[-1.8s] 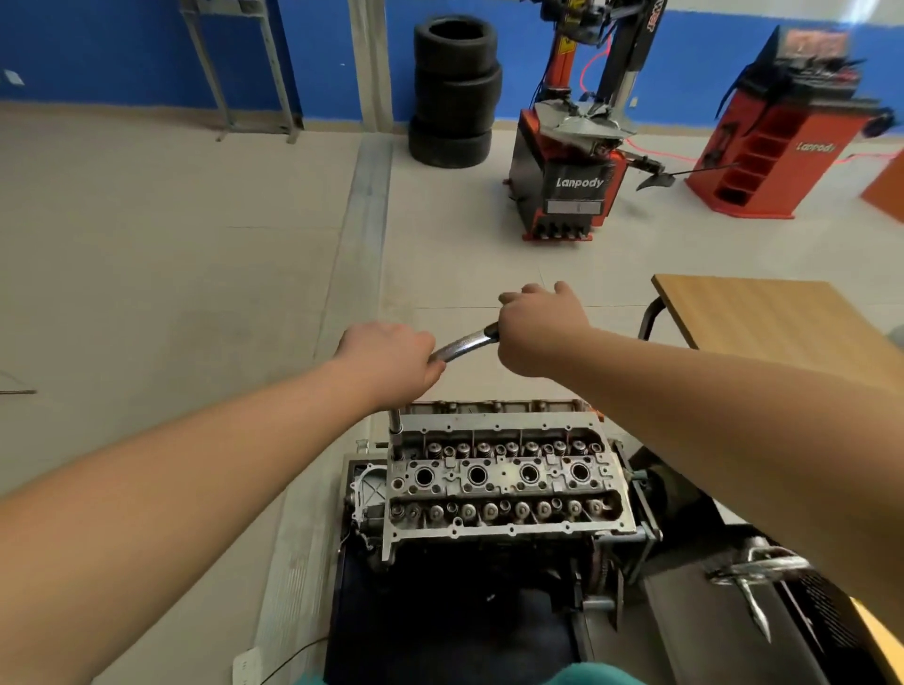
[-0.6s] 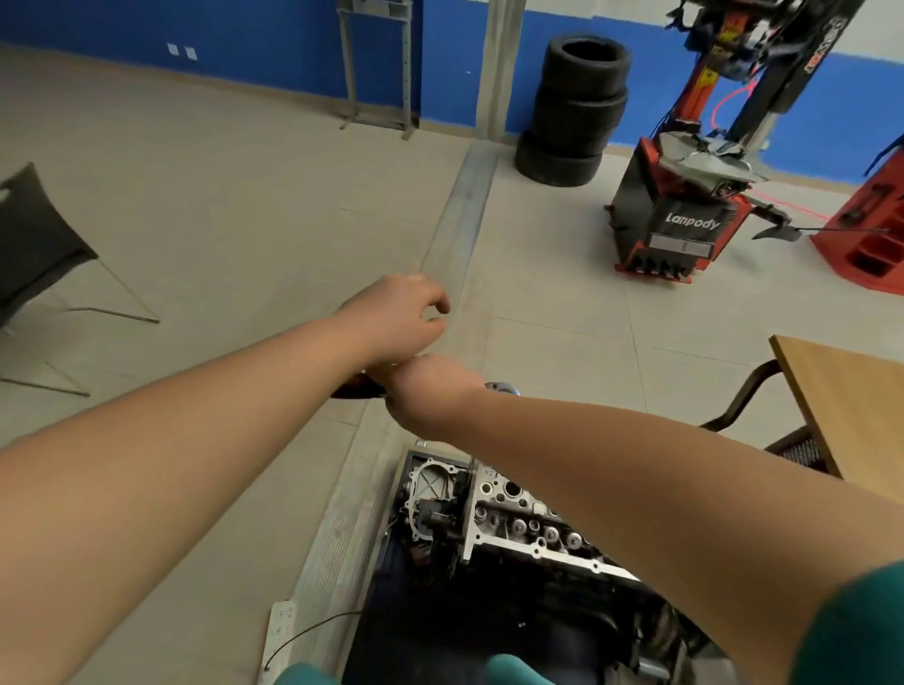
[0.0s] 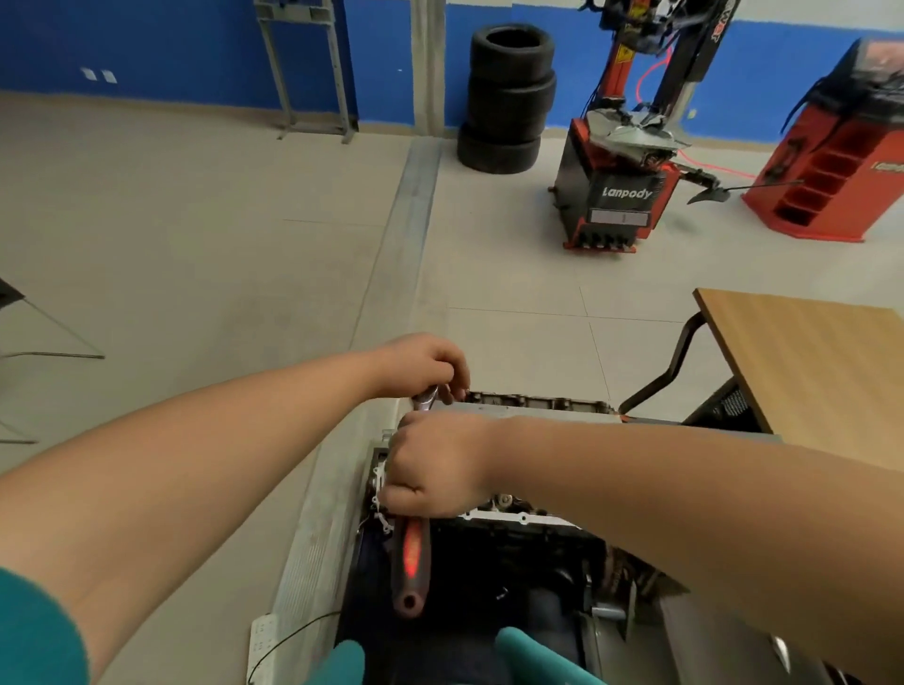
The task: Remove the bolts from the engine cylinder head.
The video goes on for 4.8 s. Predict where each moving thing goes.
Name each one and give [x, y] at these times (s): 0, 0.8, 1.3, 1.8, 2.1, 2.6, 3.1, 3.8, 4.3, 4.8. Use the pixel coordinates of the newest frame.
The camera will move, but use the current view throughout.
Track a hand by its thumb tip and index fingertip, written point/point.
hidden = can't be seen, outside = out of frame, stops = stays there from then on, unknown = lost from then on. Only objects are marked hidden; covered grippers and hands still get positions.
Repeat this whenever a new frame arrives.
ratchet wrench with red and black handle: [418, 494] [500, 383] [456, 325] [468, 326] [439, 309] [321, 387] [359, 469] [483, 436] [489, 450] [464, 324]
left hand: [440, 377]/[463, 389] [435, 360]/[434, 345] [441, 376]/[415, 357] [425, 399]/[425, 366] [366, 349]/[363, 314] [363, 353]/[349, 393] [382, 415]/[386, 454] [422, 424]/[437, 371] [436, 412]/[444, 394] [441, 372]/[431, 380]
right hand: [380, 483]/[430, 484] [484, 380]/[459, 367] [472, 312]/[466, 299] [441, 343]/[455, 343] [418, 340]/[435, 325] [374, 396]/[340, 364] [371, 365]/[414, 405] [430, 397]/[416, 352] [454, 424]/[453, 367] [442, 353]/[402, 348]

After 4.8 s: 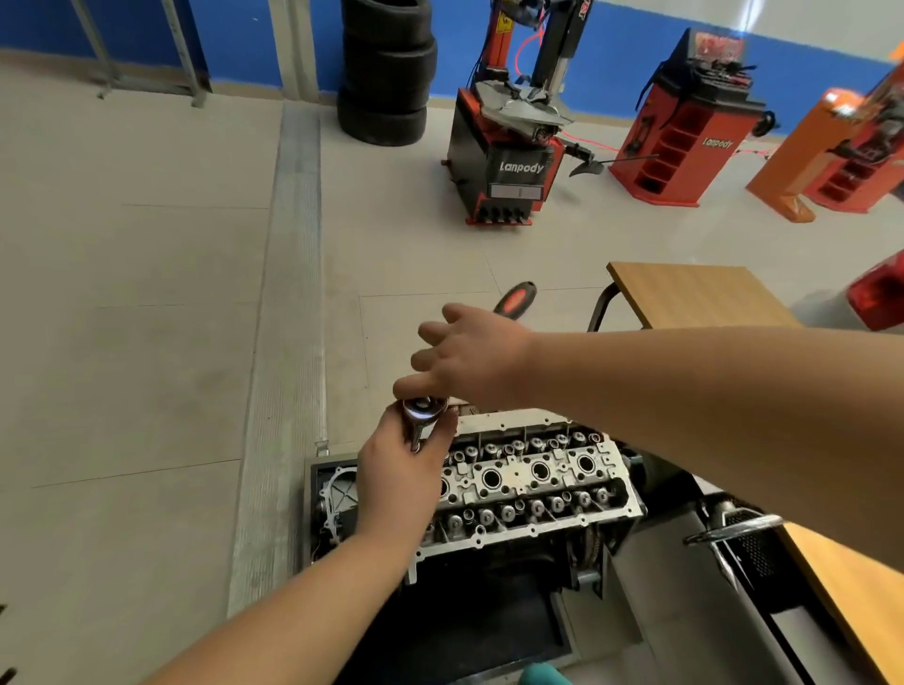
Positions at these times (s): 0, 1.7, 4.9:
ratchet wrench with red and black handle: [469, 349] [424, 326] [408, 334]
left hand: [454, 409]/[438, 417] [427, 423]/[426, 435] [426, 441]/[415, 462]
right hand: [446, 385]/[398, 386] [412, 347]/[420, 335] [398, 359]/[411, 352]

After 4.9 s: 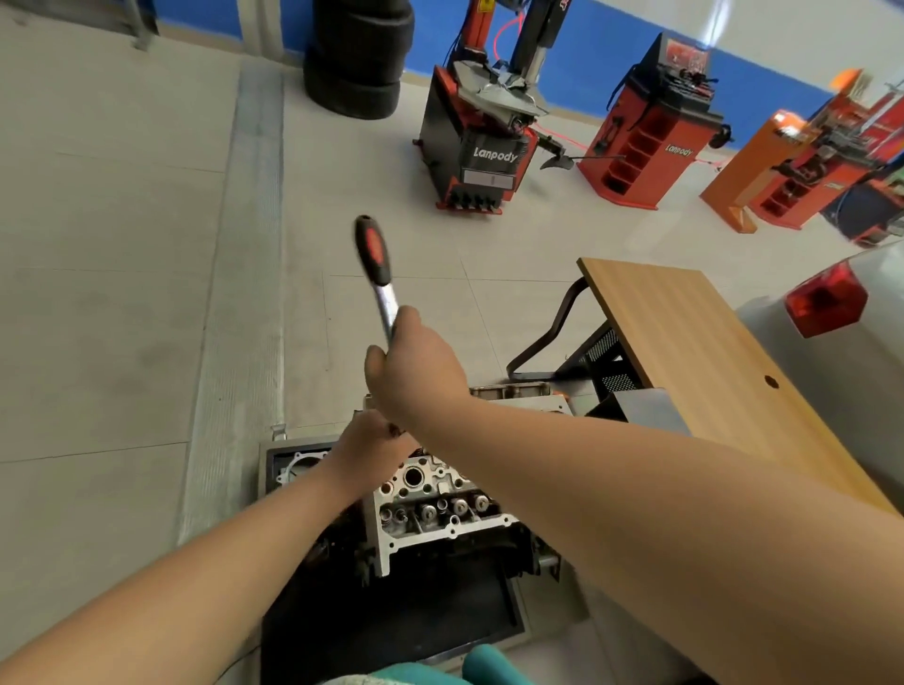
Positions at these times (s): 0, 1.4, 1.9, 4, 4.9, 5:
ratchet wrench with red and black handle: [391, 318] [397, 312] [269, 449] [443, 313] [326, 345] [374, 315]
left hand: [404, 429]/[392, 451] [384, 435]/[378, 442] [372, 417]/[371, 415] [344, 457]/[358, 449] [387, 458]/[380, 450] [388, 459]/[383, 450]
right hand: [382, 343]/[396, 337] [380, 333]/[392, 328] [310, 448]/[300, 422] [415, 357]/[427, 363] [336, 364]/[333, 358] [359, 347]/[358, 339]

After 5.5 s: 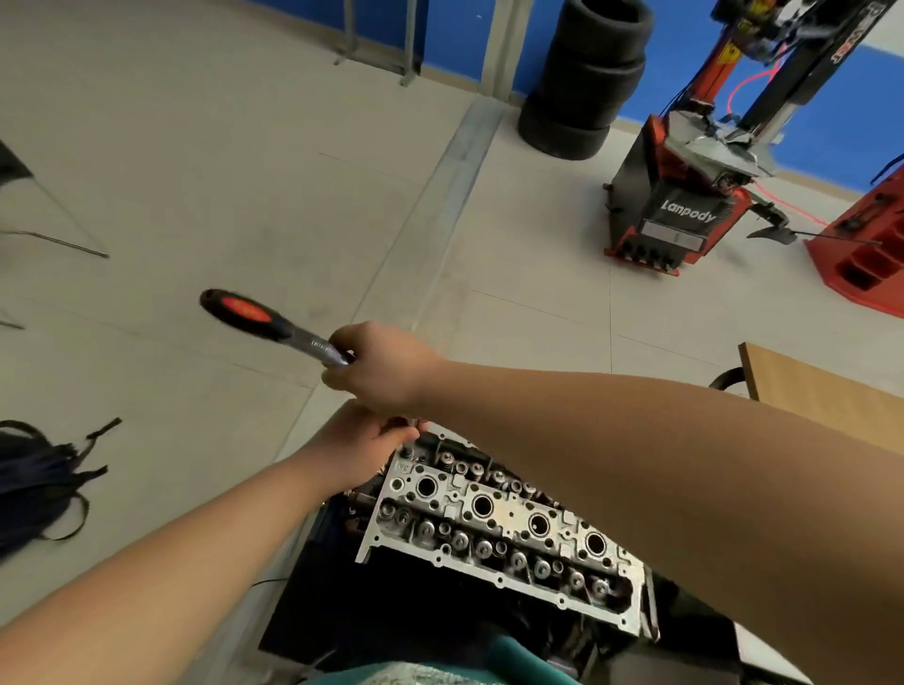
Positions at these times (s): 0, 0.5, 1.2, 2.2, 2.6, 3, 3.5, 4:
ratchet wrench with red and black handle: [322, 352] [364, 330] [357, 336] [455, 328] [345, 333] [508, 348] [343, 327] [299, 377]
left hand: [406, 428]/[416, 434] [424, 428]/[429, 429] [415, 437]/[434, 435] [425, 429]/[421, 441] [423, 438]/[441, 426] [427, 430]/[440, 419] [417, 447]/[422, 452] [416, 438]/[433, 427]
right hand: [336, 368]/[341, 366] [359, 351]/[360, 341] [364, 362]/[347, 352] [417, 341]/[413, 340] [370, 365]/[361, 364] [445, 357]/[441, 367] [361, 365]/[353, 363] [351, 398]/[340, 399]

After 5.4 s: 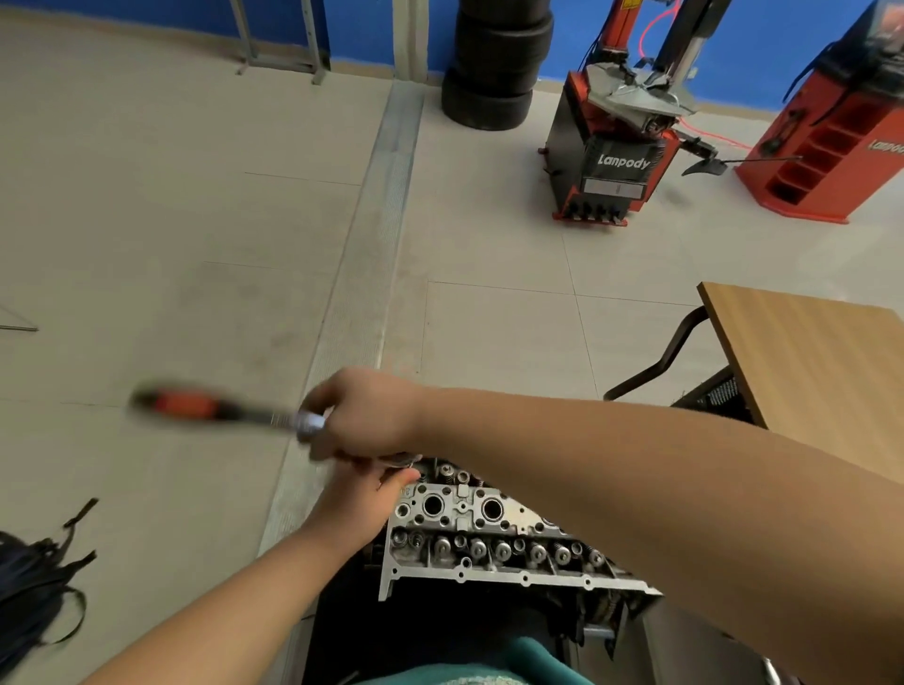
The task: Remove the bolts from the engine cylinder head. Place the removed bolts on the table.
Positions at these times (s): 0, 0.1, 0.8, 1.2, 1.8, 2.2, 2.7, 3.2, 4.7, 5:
ratchet wrench with red and black handle: [282, 419] [402, 342] [467, 358] [293, 419] [286, 440] [432, 341] [436, 282] [608, 355] [901, 546] [882, 553]
long cylinder head bolt: hidden hidden hidden hidden hidden hidden hidden [400, 448] [650, 563] [668, 559]
left hand: [410, 472]/[419, 464] [404, 469]/[415, 476] [405, 465]/[410, 467] [412, 474]/[415, 462] [408, 475]/[408, 465] [422, 473]/[415, 454] [415, 470]/[409, 467] [418, 450]/[422, 451] [669, 534]/[668, 532] [683, 529]/[681, 526]
right hand: [326, 447]/[314, 443] [372, 373]/[369, 369] [391, 407]/[396, 405] [343, 439]/[322, 433] [352, 447]/[318, 441] [409, 366]/[414, 354] [428, 330]/[423, 302] [584, 391]/[580, 364] [895, 541]/[899, 551] [888, 566]/[883, 566]

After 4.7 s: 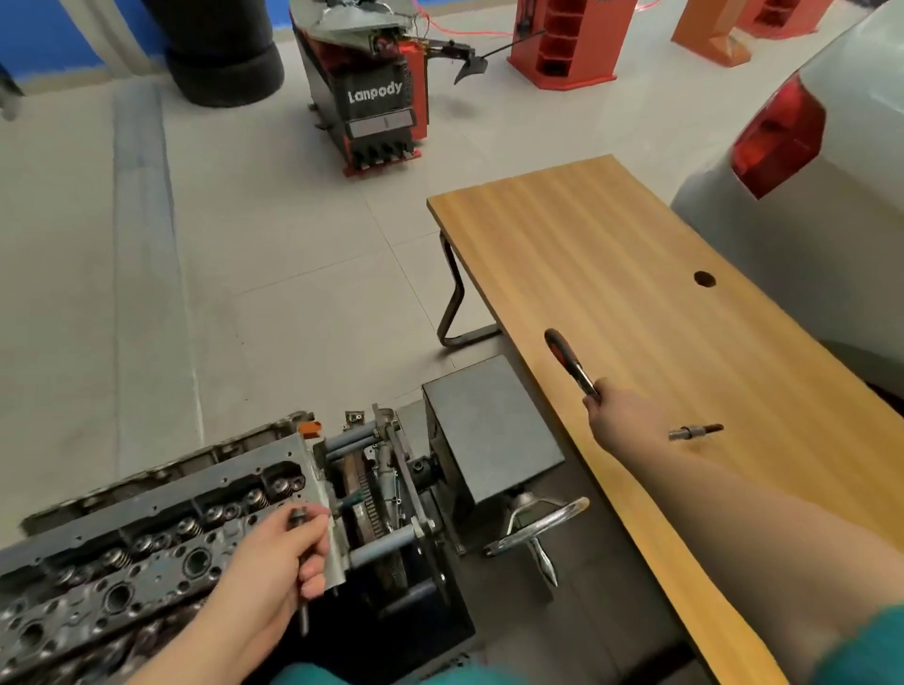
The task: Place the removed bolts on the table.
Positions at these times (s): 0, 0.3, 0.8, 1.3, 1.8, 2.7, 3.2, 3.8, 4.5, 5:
ratchet wrench with red and black handle: [593, 395] [600, 401] [597, 396] [555, 412] stops
long cylinder head bolt: [301, 568] [314, 554] [270, 549] outside outside outside [24, 638] [114, 583] [87, 591] [126, 562]
long cylinder head bolt: hidden hidden hidden hidden hidden [125, 504] [144, 547] [117, 576] [100, 585] [135, 559]
long cylinder head bolt: hidden hidden hidden hidden hidden hidden hidden hidden [230, 510] [115, 543]
left hand: [323, 522]/[331, 516] [333, 509]/[341, 503] [286, 506]/[296, 496] outside outside outside [32, 566]/[61, 579] [85, 503]/[165, 507] [86, 543]/[136, 522] [111, 497]/[171, 501]
right hand: [587, 393]/[594, 400] [605, 412]/[604, 413] [576, 410]/[582, 395] [109, 564]/[117, 543] [44, 582]/[62, 559] [116, 499]/[122, 502] [134, 539]/[152, 539] [68, 512]/[128, 499] [213, 510]/[245, 506] [101, 468]/[103, 491]

